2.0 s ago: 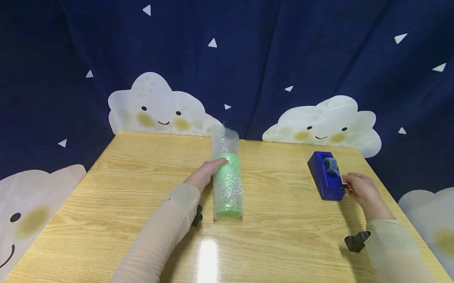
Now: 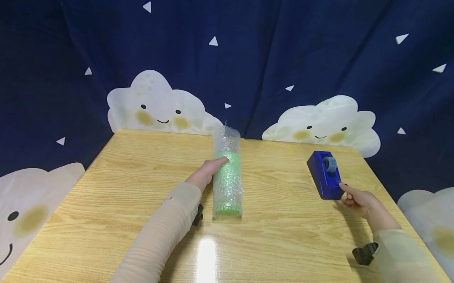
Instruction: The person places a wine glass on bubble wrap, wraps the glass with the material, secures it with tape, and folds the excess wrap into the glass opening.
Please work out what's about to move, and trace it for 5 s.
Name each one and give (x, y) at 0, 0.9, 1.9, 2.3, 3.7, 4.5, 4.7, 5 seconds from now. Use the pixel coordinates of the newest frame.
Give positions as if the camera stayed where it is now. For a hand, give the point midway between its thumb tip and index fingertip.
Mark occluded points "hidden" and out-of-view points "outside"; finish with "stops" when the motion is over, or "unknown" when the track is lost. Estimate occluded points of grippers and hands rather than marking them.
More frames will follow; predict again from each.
piece of clear tape: hidden hidden hidden hidden (340, 190) (343, 198) (352, 192) (350, 186)

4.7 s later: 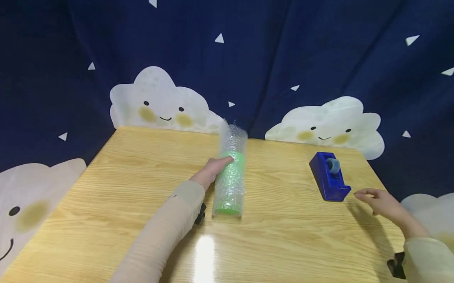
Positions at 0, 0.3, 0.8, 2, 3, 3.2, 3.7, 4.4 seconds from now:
piece of clear tape: (355, 195) (353, 188) (284, 161) (235, 156) stops
right hand: (356, 195) (356, 181) (283, 158) (236, 155) (238, 156) (239, 157) (242, 158) (243, 159)

